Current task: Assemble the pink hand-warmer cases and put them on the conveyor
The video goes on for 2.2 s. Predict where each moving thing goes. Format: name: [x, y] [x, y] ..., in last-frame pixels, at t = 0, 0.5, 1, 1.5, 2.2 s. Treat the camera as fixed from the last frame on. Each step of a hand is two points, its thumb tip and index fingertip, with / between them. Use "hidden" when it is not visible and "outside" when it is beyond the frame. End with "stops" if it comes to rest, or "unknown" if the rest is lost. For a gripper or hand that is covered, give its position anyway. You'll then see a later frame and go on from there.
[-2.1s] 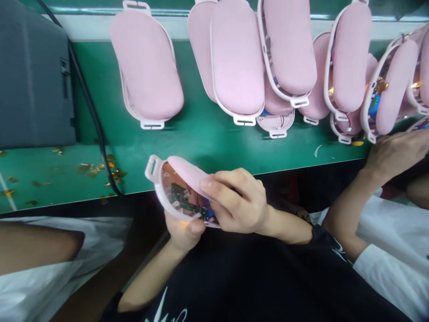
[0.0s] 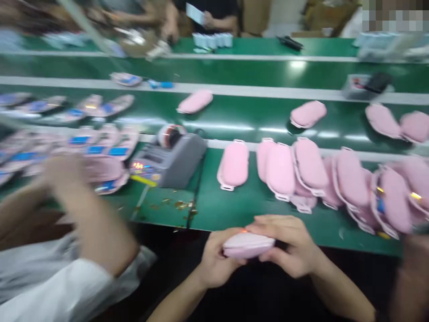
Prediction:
pink hand-warmer case: [248, 245] [260, 216] [250, 226] [261, 231] [245, 234]
left hand: [246, 267]/[245, 234] [247, 235]/[253, 215] unknown
right hand: [258, 260]/[245, 230] [269, 224]/[264, 216] [260, 236]/[257, 217] [260, 241]/[260, 226] [251, 240]/[249, 228]

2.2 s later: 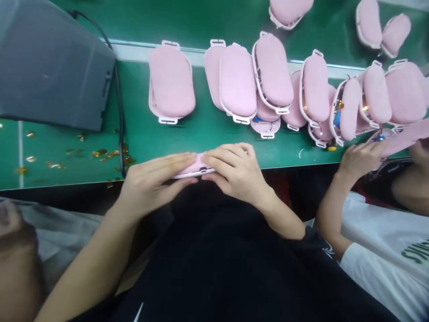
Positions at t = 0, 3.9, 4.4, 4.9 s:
pink hand-warmer case: [198, 166] [183, 170] [186, 163] [182, 171]
right hand: [206, 170]/[203, 159] [196, 156]/[195, 157] [191, 151]/[182, 151] [185, 151]/[188, 163]

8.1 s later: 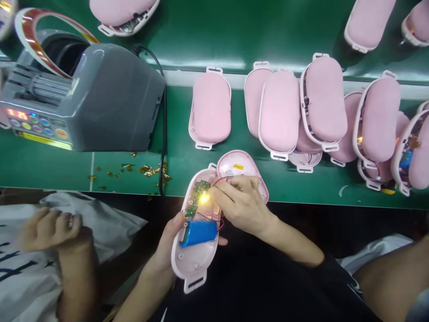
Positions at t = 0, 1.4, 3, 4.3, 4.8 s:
pink hand-warmer case: [202, 224] [219, 224] [200, 221] [234, 266] [238, 224]
left hand: [179, 210]/[209, 215] [211, 234]/[230, 211] unknown
right hand: [216, 192]/[210, 192] [206, 187]/[207, 178] [228, 213]/[238, 170] [250, 243]/[227, 213] [245, 227]/[227, 217]

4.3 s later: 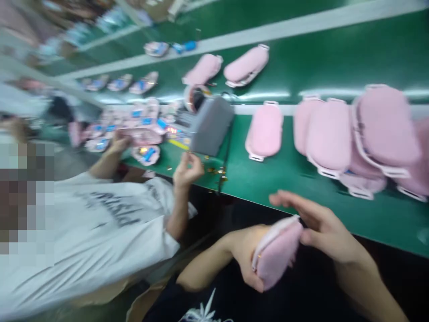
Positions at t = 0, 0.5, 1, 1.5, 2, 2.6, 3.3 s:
pink hand-warmer case: [277, 250] [281, 219] [265, 197] [278, 198] [279, 205] [279, 206] [380, 121]
right hand: [292, 235]/[273, 208] [290, 218]/[275, 207] [281, 217]/[281, 194] [287, 209]/[281, 198] [296, 213]/[292, 203] [300, 221]/[301, 203] [357, 161]/[398, 129]

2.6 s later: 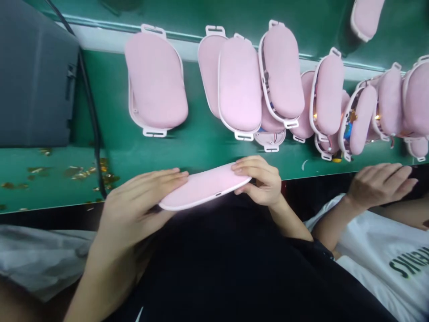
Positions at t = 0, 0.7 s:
pink hand-warmer case: [204, 187] [289, 34]
left hand: [188, 194]/[196, 178] [175, 165]/[135, 136]
right hand: [230, 193]/[228, 174] [268, 108]/[306, 53]

